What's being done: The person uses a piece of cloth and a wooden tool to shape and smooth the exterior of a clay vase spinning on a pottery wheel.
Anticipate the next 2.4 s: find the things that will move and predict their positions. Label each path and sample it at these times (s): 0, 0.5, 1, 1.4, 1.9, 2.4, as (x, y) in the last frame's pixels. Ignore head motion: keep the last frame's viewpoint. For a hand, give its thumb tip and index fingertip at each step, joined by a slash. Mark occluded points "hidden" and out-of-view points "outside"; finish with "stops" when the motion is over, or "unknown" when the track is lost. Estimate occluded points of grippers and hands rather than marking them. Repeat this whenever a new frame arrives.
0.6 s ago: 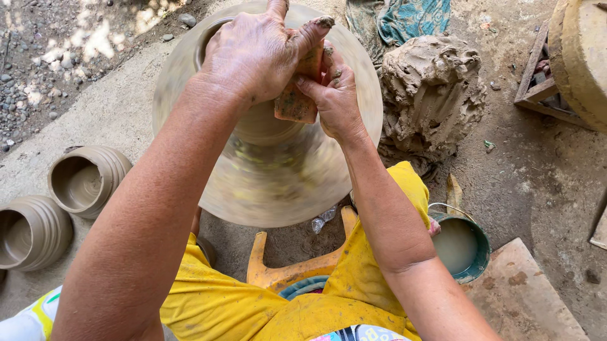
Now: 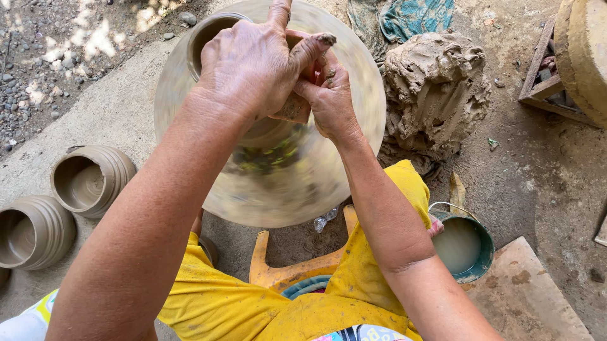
flat wooden shaping tool: (298, 91) (510, 102) (495, 230) (468, 233) (451, 249) (451, 249)
left hand: (324, 42)/(279, 5) (82, 183)/(79, 157) (53, 251)/(55, 228) (88, 238)/(94, 217) (150, 206)/(141, 187) (190, 169)/(171, 165)
right hand: (285, 76)/(291, 36) (486, 112)/(508, 63) (502, 218)/(494, 214) (482, 227)/(492, 211) outside (510, 99)/(532, 106)

